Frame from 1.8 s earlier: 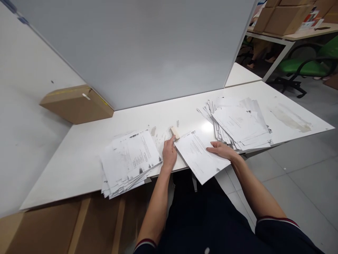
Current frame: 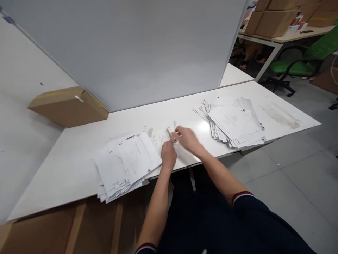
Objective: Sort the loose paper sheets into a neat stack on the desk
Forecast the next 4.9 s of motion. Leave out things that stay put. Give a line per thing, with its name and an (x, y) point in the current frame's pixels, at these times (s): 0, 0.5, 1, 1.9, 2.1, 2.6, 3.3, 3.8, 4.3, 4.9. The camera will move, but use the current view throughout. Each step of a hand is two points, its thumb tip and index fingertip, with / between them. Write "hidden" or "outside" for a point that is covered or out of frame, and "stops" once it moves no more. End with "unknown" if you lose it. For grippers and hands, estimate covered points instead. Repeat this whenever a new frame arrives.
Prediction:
paper sheet with scattered gray marks: hidden hidden (196, 153) (190, 151) (189, 151) (191, 150) hidden hidden hidden hidden
paper sheet with dense printed table: hidden hidden hidden (235, 123) (235, 123) (223, 143) (189, 152) (187, 153) (184, 140) (183, 138)
left hand: (172, 145)/(173, 136) (164, 144)/(160, 137) (178, 147)/(180, 141) (177, 146)/(178, 142) (177, 145)/(178, 142) (174, 142)/(178, 143) (171, 143)/(176, 142) (173, 143)/(176, 141) (171, 140)/(173, 139) (172, 142)/(172, 137)
right hand: (173, 133)/(174, 134) (216, 121)/(217, 121) (206, 141)/(207, 151) (214, 118)/(216, 117) (217, 116)/(215, 118) (215, 120)/(214, 127) (194, 135)/(196, 138) (192, 135)/(193, 139) (198, 134)/(196, 134) (196, 136)/(195, 135)

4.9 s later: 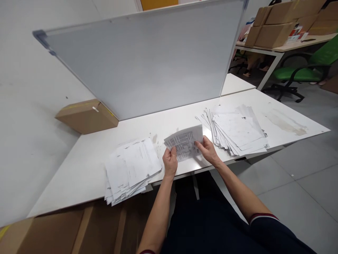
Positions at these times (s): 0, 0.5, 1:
paper sheet with dense printed table: (184, 143) (185, 144) (189, 151)
left hand: (174, 147)/(174, 142) (173, 147)/(172, 142) (186, 155)/(185, 151)
right hand: (197, 141)/(196, 140) (198, 140)/(197, 140) (203, 145)/(200, 148)

